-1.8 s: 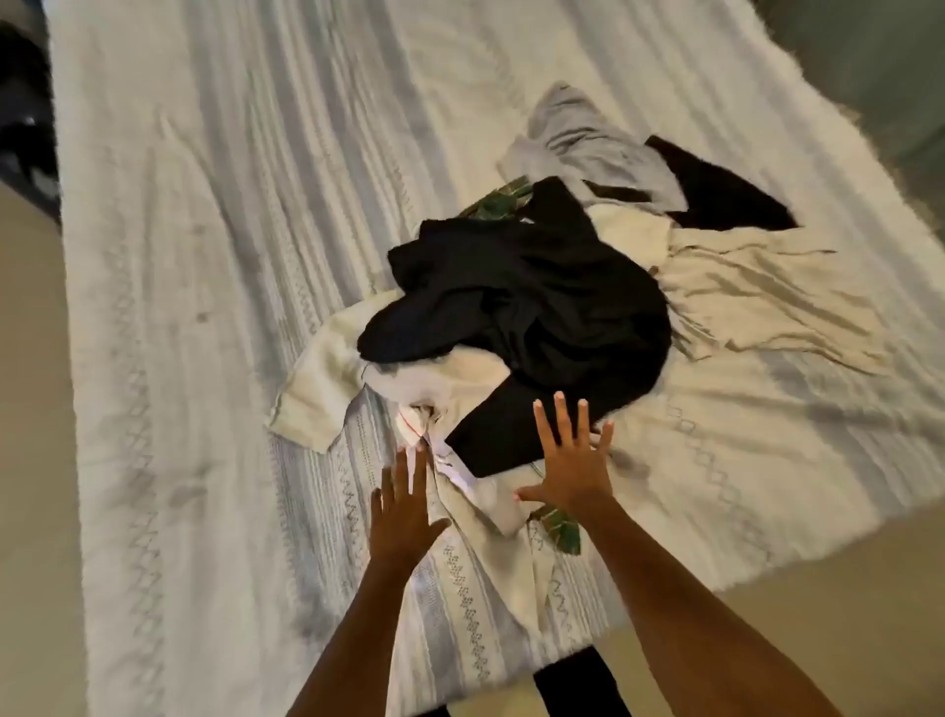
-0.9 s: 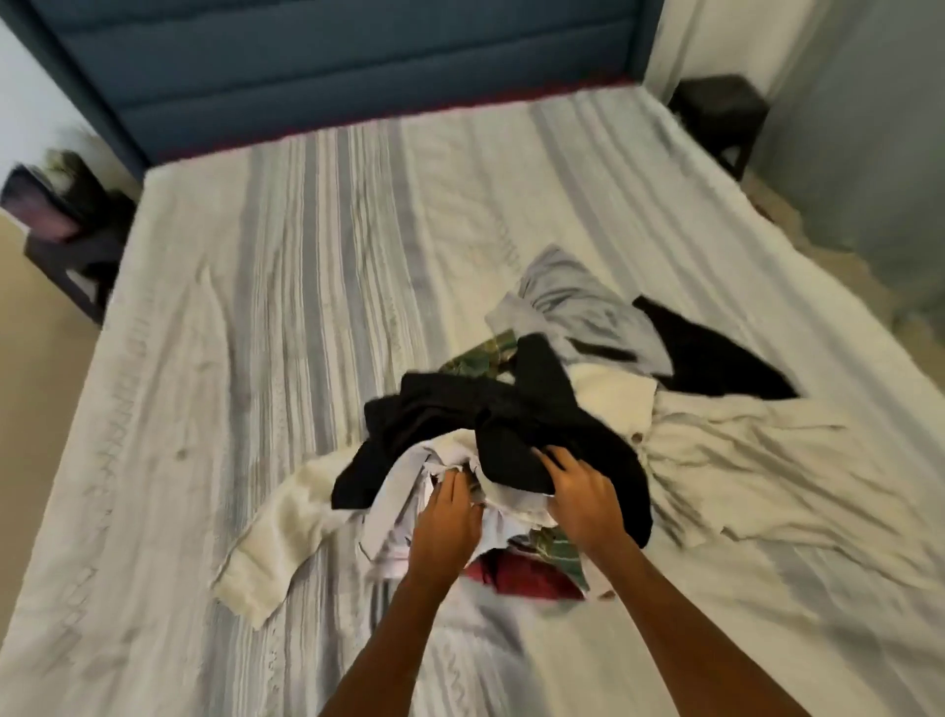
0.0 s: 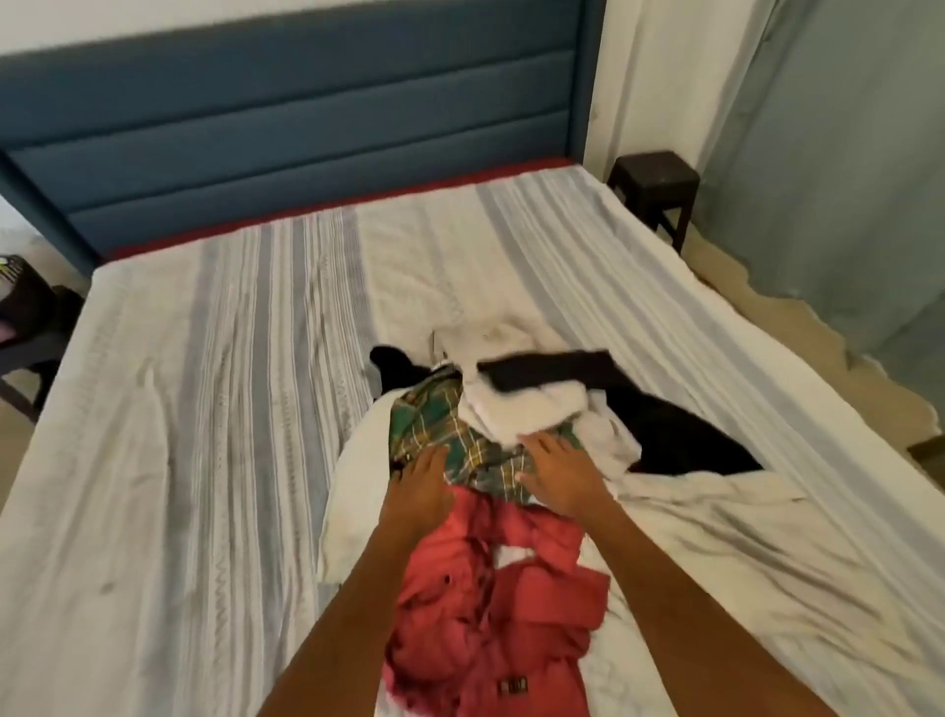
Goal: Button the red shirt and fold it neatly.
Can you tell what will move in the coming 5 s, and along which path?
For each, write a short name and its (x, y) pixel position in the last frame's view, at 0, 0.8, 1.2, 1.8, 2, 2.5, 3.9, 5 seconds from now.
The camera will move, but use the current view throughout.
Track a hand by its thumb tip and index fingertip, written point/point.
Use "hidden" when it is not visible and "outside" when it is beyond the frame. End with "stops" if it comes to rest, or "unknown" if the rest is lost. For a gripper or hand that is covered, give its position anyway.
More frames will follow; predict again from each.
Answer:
red button-up shirt: (495, 614) (520, 564) (615, 494) (614, 511) (613, 512) (582, 538) outside outside
beige wrinkled garment: (746, 547) (746, 547) (746, 547) (791, 575) (791, 575) (728, 617) outside outside
left hand: (452, 489)/(443, 444) (522, 580)/(517, 564) (601, 510)/(578, 466) (602, 538)/(576, 508) (606, 550)/(575, 498) (584, 562)/(578, 506) outside outside
right hand: (520, 476)/(522, 435) (576, 567)/(576, 551) (663, 514)/(676, 483) (623, 564)/(648, 542) (624, 566)/(647, 545) (599, 626)/(620, 603) outside outside

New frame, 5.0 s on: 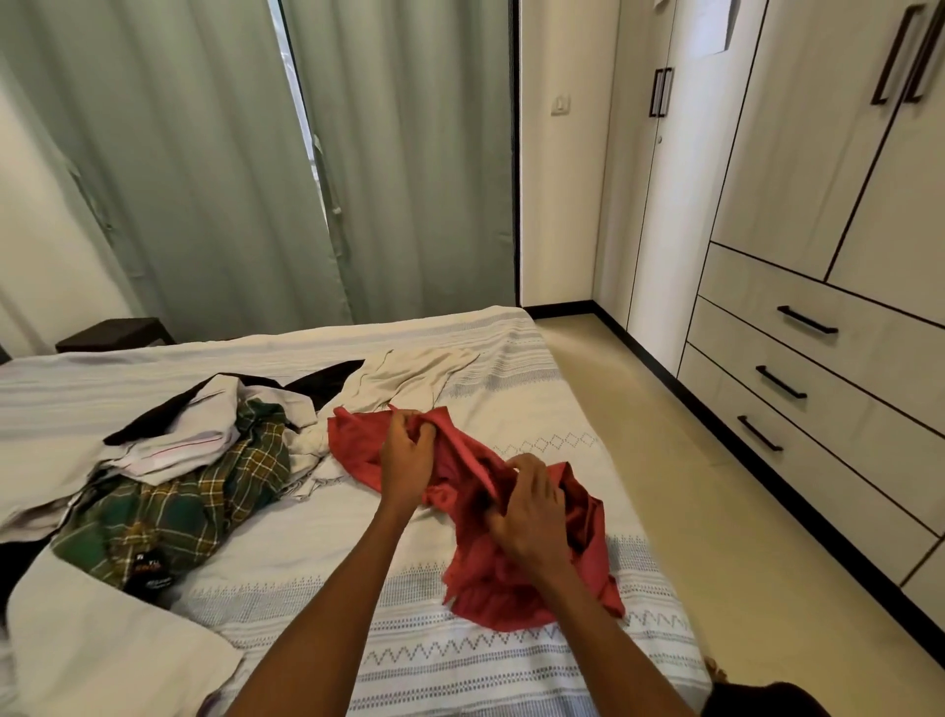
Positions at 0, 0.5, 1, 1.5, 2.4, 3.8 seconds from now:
red button-up shirt: (480, 517) (481, 472) (448, 365) (440, 215) (447, 599) (436, 605)
left hand: (425, 424)/(424, 427) (460, 402)/(448, 377) (371, 127)/(378, 111) outside (396, 507)/(409, 475) (416, 502)/(419, 499)
right hand: (490, 514)/(509, 474) (482, 347)/(470, 340) (521, 182)/(522, 178) outside (482, 505)/(460, 490) (444, 545)/(446, 533)

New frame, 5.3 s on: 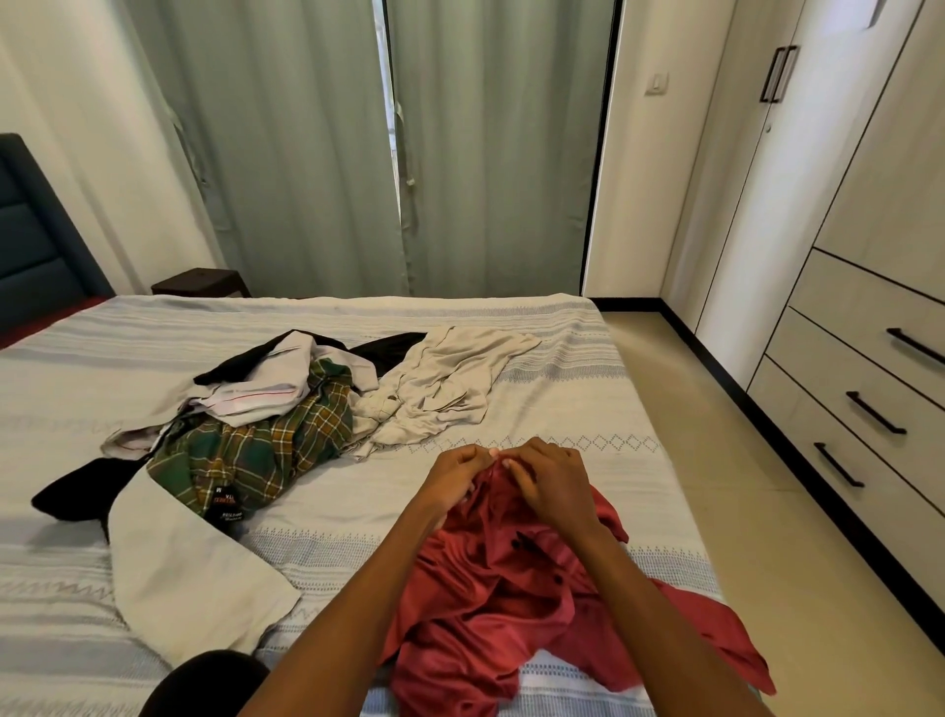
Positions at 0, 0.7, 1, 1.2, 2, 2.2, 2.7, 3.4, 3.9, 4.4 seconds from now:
red button-up shirt: (495, 584) (493, 587) (493, 582) (492, 585) (491, 588) (490, 594) (491, 605) (492, 558) (500, 508) (500, 508)
beige wrinkled garment: (440, 380) (440, 380) (440, 380) (440, 380) (440, 380) (440, 380) (440, 380) (440, 380) (440, 380) (436, 357)
left hand: (495, 449)/(492, 471) (499, 464)/(499, 470) (490, 460)/(491, 468) (490, 458)/(493, 469) (478, 462)/(474, 473) (449, 499)/(439, 481) (463, 547)/(452, 546) (417, 444)/(430, 425) (423, 424)/(420, 398) (407, 393)/(411, 375)
right hand: (508, 461)/(502, 455) (502, 461)/(502, 458) (502, 463)/(499, 454) (503, 465)/(502, 460) (525, 469)/(511, 458) (548, 491)/(532, 470) (516, 523)/(505, 504) (545, 405)/(531, 394) (474, 396)/(476, 383) (433, 374)/(440, 368)

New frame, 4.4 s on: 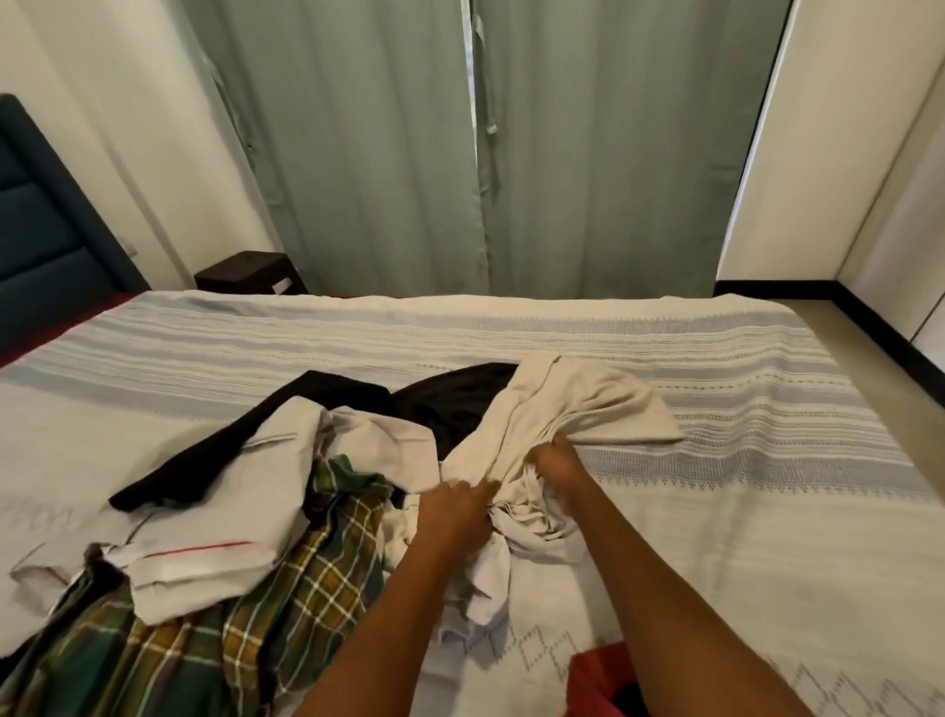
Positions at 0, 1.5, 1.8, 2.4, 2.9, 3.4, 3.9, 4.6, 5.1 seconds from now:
red button-up shirt: (602, 686) (602, 686) (602, 686) (602, 686) (602, 686) (602, 686) (602, 686) outside outside
black long-sleeved shirt: (214, 451) (214, 451) (214, 451) (64, 454) (8, 510) stops
green plaid shirt: (236, 628) (236, 628) (236, 628) (266, 541) (118, 660) (109, 698) (101, 618) outside outside
beige wrinkled garment: (539, 436) (420, 414) (434, 410) (266, 413) (287, 445) stops
off-white garment with red stripe: (236, 510) (236, 510) (236, 510) (63, 545) (29, 550) stops
pale blue-grey shirt: (484, 584) (452, 503) (444, 504) hidden hidden hidden hidden hidden hidden
black garment: (455, 399) (523, 393) (519, 382) (332, 384) (341, 392) stops
left hand: (487, 506)/(494, 465) (453, 496)/(447, 426) (463, 463)/(462, 408) (302, 433)/(279, 406) outside/(277, 643) outside outside outside outside
right hand: (531, 458)/(541, 440) (517, 402)/(544, 413) (488, 361)/(505, 370) (305, 387)/(297, 404) (293, 639)/(306, 621) outside outside/(97, 669) outside outside

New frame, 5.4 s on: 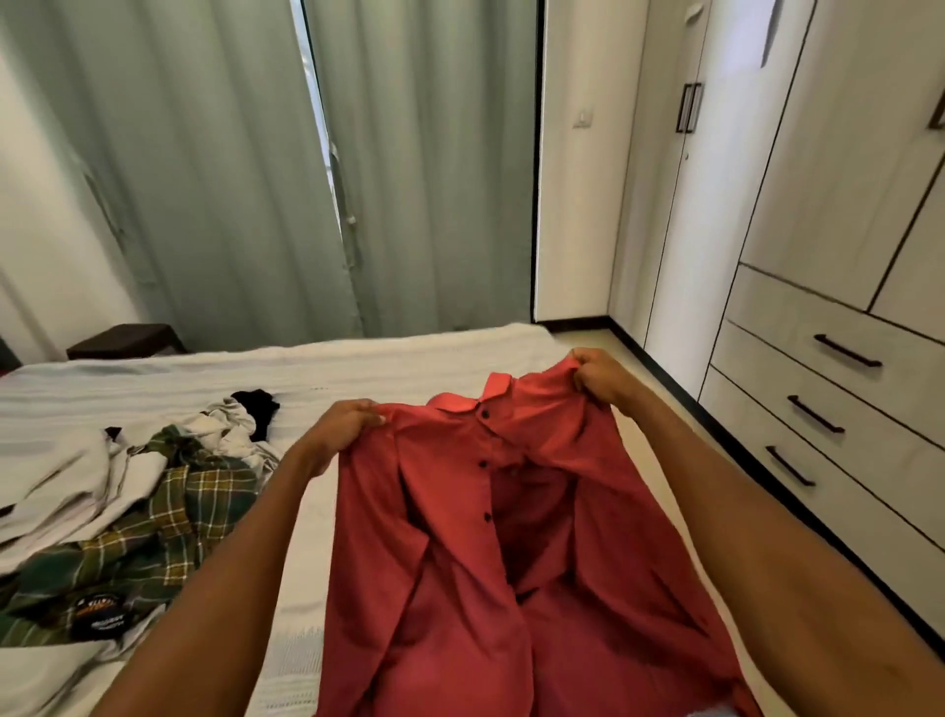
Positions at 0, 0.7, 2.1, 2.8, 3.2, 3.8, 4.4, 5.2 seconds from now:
red button-up shirt: (517, 569) (478, 452) (427, 576) (433, 521) (457, 427) (470, 327) (464, 384) (436, 231)
left hand: (382, 426)/(389, 424) (314, 288)/(325, 275) (244, 668)/(246, 651) (250, 493)/(245, 473) (249, 252)/(237, 253) (185, 57)/(180, 63) (306, 230)/(305, 231) (319, 185)/(327, 184)
right hand: (587, 386)/(574, 380) (611, 295)/(607, 296) (497, 685)/(497, 672) (542, 397)/(528, 398) (620, 139)/(607, 141) outside (588, 214)/(583, 220) (535, 136)/(527, 128)

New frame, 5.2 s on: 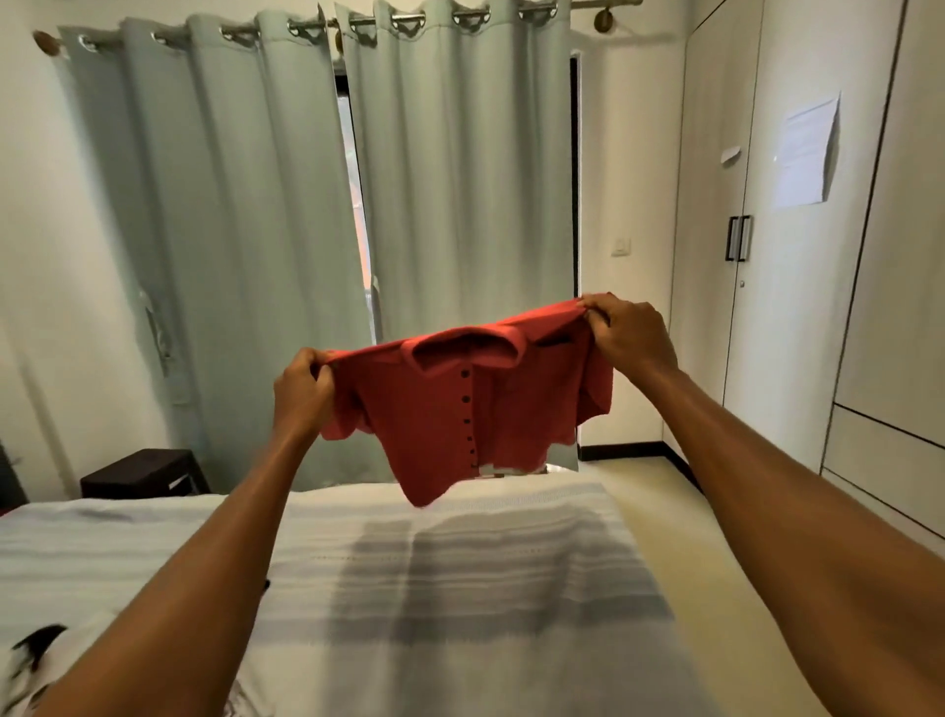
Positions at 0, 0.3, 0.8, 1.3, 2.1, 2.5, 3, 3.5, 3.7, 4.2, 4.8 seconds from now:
red button-up shirt: (465, 407) (480, 550) outside outside hidden hidden outside outside outside outside outside
left hand: (323, 369)/(333, 365) (315, 613)/(326, 614) outside outside unknown
right hand: (590, 311)/(578, 300) (636, 556)/(631, 552) outside outside unknown

